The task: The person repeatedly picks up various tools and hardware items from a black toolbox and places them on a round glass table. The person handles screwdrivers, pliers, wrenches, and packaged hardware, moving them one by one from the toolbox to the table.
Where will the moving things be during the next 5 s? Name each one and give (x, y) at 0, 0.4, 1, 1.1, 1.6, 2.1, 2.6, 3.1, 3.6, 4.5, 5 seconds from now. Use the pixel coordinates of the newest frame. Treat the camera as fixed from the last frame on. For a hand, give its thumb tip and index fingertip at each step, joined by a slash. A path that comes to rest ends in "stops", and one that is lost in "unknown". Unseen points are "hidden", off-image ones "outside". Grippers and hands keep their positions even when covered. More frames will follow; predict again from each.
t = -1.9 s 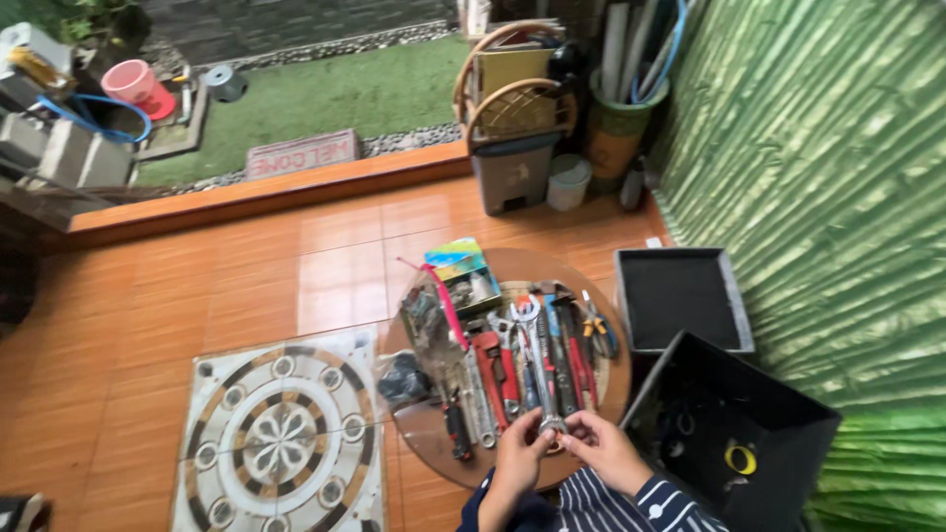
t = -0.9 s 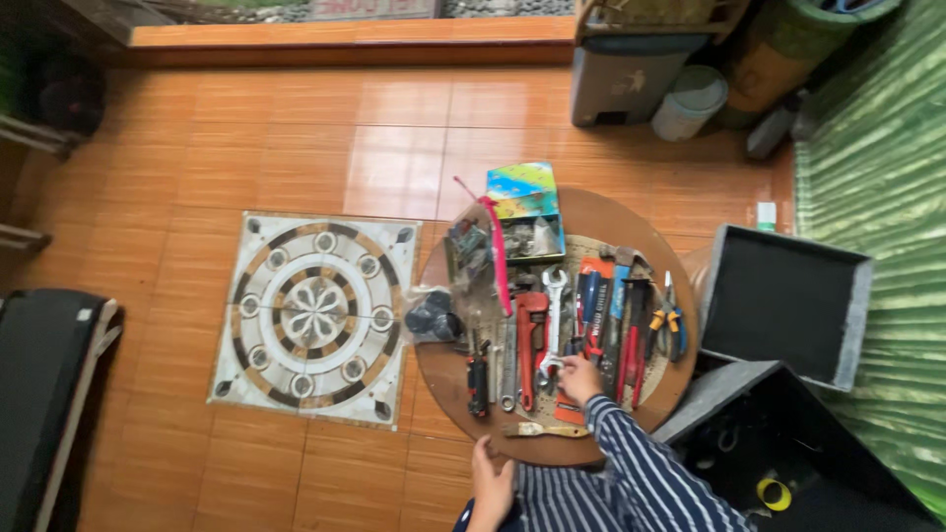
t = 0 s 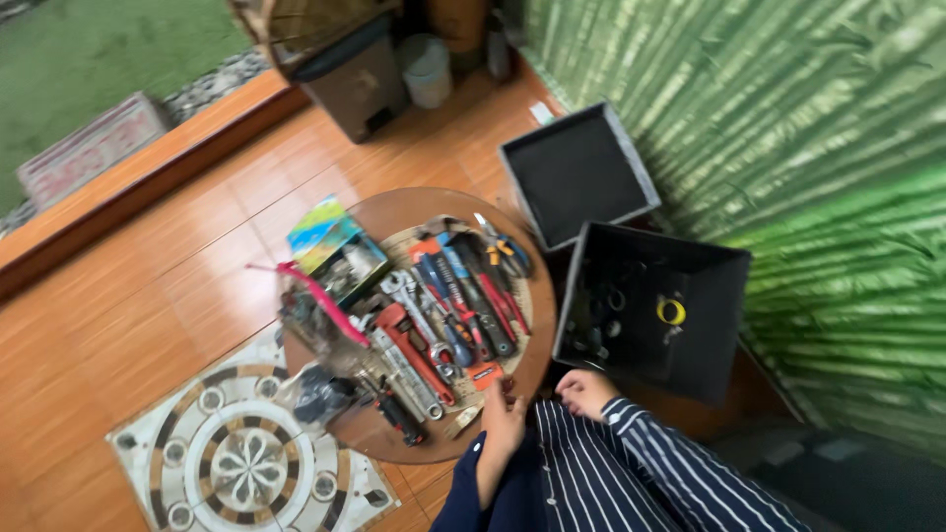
Y-shaped socket wrench: hidden hidden hidden (615, 294) (620, 297) (503, 370) (457, 412) (467, 406) (473, 400) (475, 420) (475, 416)
left hand: (521, 397)/(509, 378) (563, 374)/(554, 352) (589, 357)/(584, 333) (590, 354)/(585, 332) (578, 348)/(569, 324) (486, 399)/(494, 392) (469, 443)/(475, 436) (480, 449)/(480, 443) (457, 472)/(451, 464) (464, 480)/(460, 473) (471, 477)/(467, 469)
right hand: (560, 388)/(555, 389) (625, 333)/(619, 334) (615, 289)/(621, 290) (621, 290)/(623, 293) (638, 324)/(630, 319) (539, 365)/(531, 358) (464, 439)/(458, 437) (474, 430)/(475, 423) (484, 411)/(483, 401) (480, 429)/(485, 428) (479, 425)/(482, 420)

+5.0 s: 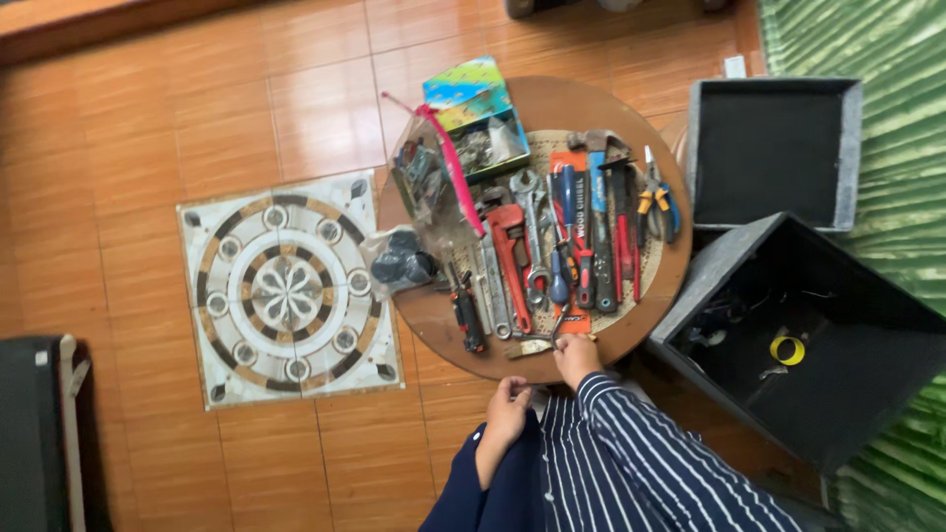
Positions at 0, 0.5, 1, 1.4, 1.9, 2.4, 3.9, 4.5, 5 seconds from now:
white-handled paintbrush: hidden hidden hidden hidden hidden hidden (506, 384) (468, 393) (442, 364)
black storage box: (794, 340) (794, 340) (794, 340) (803, 334) (815, 330) (805, 334) (786, 324) stops
left hand: (528, 390)/(525, 381) (628, 362)/(634, 340) (713, 365)/(733, 329) (728, 365)/(744, 324) (732, 365)/(751, 323) (724, 365)/(740, 326) (524, 385)/(529, 389) (492, 398)/(498, 399) (466, 368)/(473, 369)
right hand: (554, 346)/(559, 343) (652, 325)/(655, 325) (724, 298)/(723, 296) (696, 283)/(718, 264) (693, 279)/(710, 265) (716, 274)/(727, 266) (569, 367)/(569, 359) (542, 343)/(532, 331) (541, 349)/(524, 339)

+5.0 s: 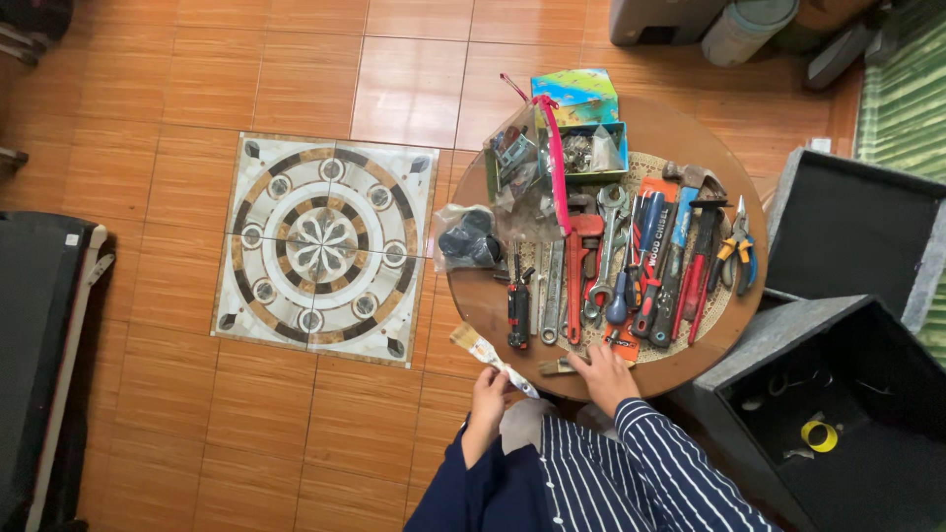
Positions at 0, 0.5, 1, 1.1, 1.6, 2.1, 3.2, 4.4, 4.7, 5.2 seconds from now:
white-handled paintbrush: (491, 358) (494, 356) (483, 346) (482, 340) (481, 316) (469, 301) (503, 302) stops
small wooden-handled paintbrush: (569, 366) (569, 366) (570, 364) (574, 361) (517, 311) (481, 305) (514, 312) stops
black-handled scissors: hidden hidden hidden hidden hidden hidden hidden (927, 396) (737, 360) (606, 362)
left hand: (506, 368)/(512, 372) (508, 369)/(514, 369) (498, 357)/(502, 353) (498, 349)/(503, 343) (492, 333)/(473, 316) (480, 339)/(470, 302) (754, 408)/(759, 371) (780, 464)/(789, 446) (749, 408)/(750, 385) (614, 389)/(618, 367)
right hand: (590, 371)/(575, 357) (591, 368)/(586, 358) (583, 364)/(578, 355) (584, 365)/(578, 353) (515, 320)/(522, 312) (486, 317)/(489, 307) (803, 395)/(804, 392) outside (779, 423)/(782, 404) (635, 392)/(630, 394)

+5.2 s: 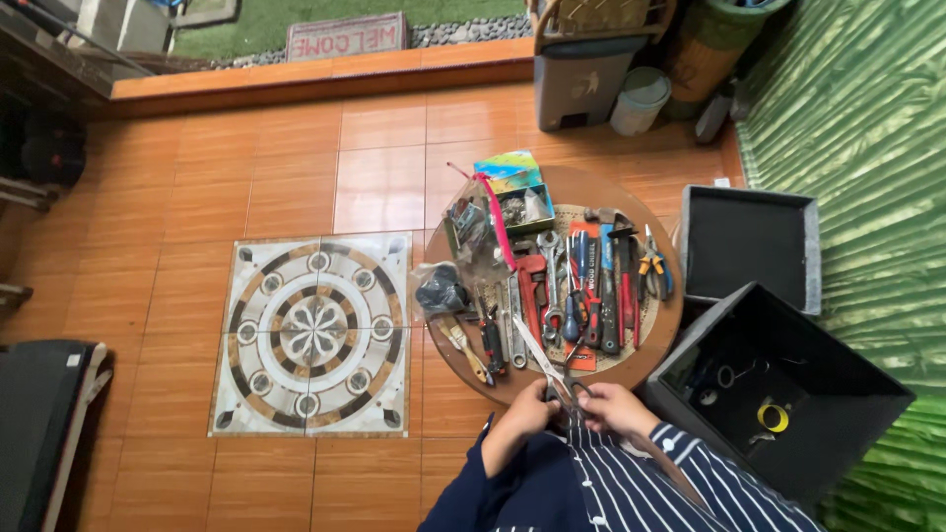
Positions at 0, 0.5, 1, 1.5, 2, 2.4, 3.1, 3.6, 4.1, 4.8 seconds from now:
black-handled scissors: (554, 377) (517, 322) stops
blue-handled pruning shears: hidden hidden hidden hidden hidden (719, 363) (738, 369) (633, 333) (618, 340) (650, 261)
left hand: (564, 398)/(565, 380) (500, 399)/(495, 385) (515, 406)/(515, 394) (627, 393)/(631, 386) (685, 402)/(685, 374) (692, 404)/(686, 377) (685, 396)/(683, 382) (625, 376)/(623, 357) (601, 375)/(593, 357) (606, 390)/(607, 382)
right hand: (582, 398)/(580, 402) (524, 331)/(523, 333) (537, 348)/(533, 348) (658, 408)/(653, 406) (716, 378)/(726, 375) (714, 379)/(718, 376) (732, 394)/(740, 395) (646, 376)/(654, 367) (617, 372)/(616, 374) (647, 291)/(655, 289)

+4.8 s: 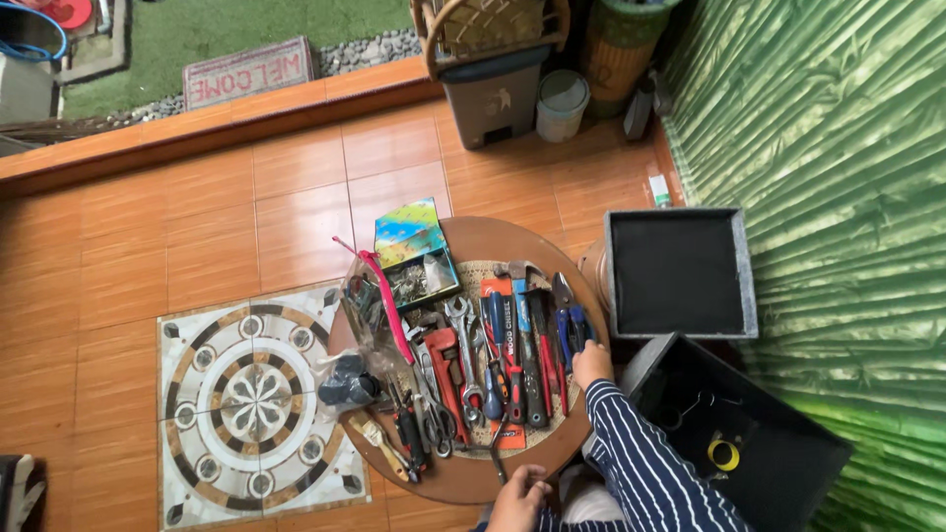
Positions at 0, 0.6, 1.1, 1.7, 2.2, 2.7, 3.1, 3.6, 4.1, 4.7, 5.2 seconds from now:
clear bag of long gray ties: hidden hidden hidden hidden (655, 404) (701, 442) (722, 482) (550, 472) (442, 477) (473, 356) (538, 254)
left hand: (544, 479)/(545, 466) (541, 475)/(545, 463) (549, 461)/(555, 451) (608, 471)/(598, 441) (614, 470)/(604, 436) (604, 470)/(594, 438) (627, 500)/(624, 475) (546, 515)/(531, 475) (462, 521)/(439, 487) (505, 388)/(477, 360) (539, 314)/(516, 290)
right hand: (576, 346)/(584, 341) (585, 353)/(603, 345) (637, 482)/(642, 481) (662, 434)/(667, 435) (626, 420)/(634, 420) (696, 456)/(686, 443) (712, 501)/(702, 473) (556, 501)/(549, 484) outside/(484, 496) (533, 419)/(539, 388) (590, 268)/(593, 261)

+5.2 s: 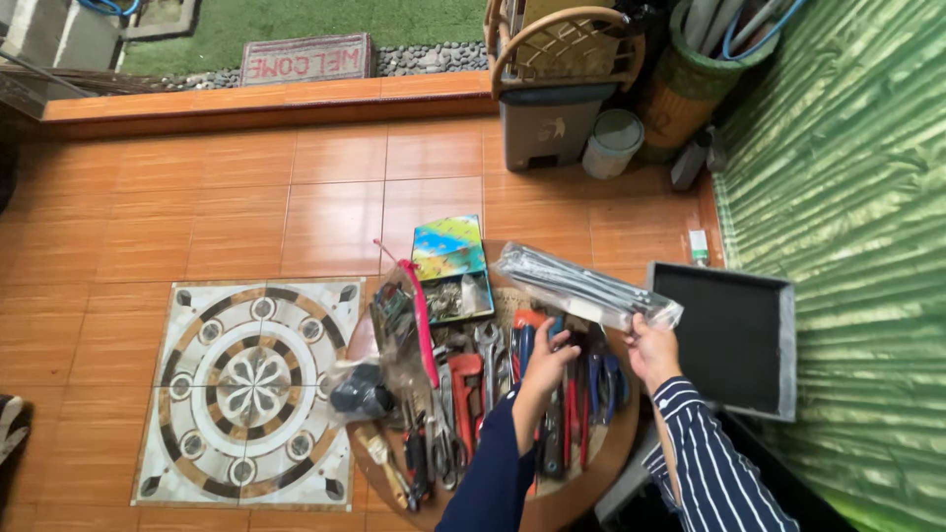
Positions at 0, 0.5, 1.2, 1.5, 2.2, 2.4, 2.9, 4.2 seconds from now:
clear bag of long gray ties: (585, 288) (556, 277) (555, 263) stops
black storage box: (739, 480) (739, 480) (739, 480) (739, 480) (739, 480) outside outside outside
left hand: (575, 351)/(553, 320) (545, 363)/(550, 344) (537, 376)/(541, 357) (558, 453)/(565, 438) (620, 523)/(616, 498) (630, 527)/(625, 498) (629, 526)/(622, 495) outside
right hand: (635, 312)/(639, 305) (598, 296)/(603, 294) (642, 294)/(701, 276) (677, 464)/(716, 453) (672, 504)/(678, 499) (630, 492)/(641, 475) (616, 497)/(617, 486) outside

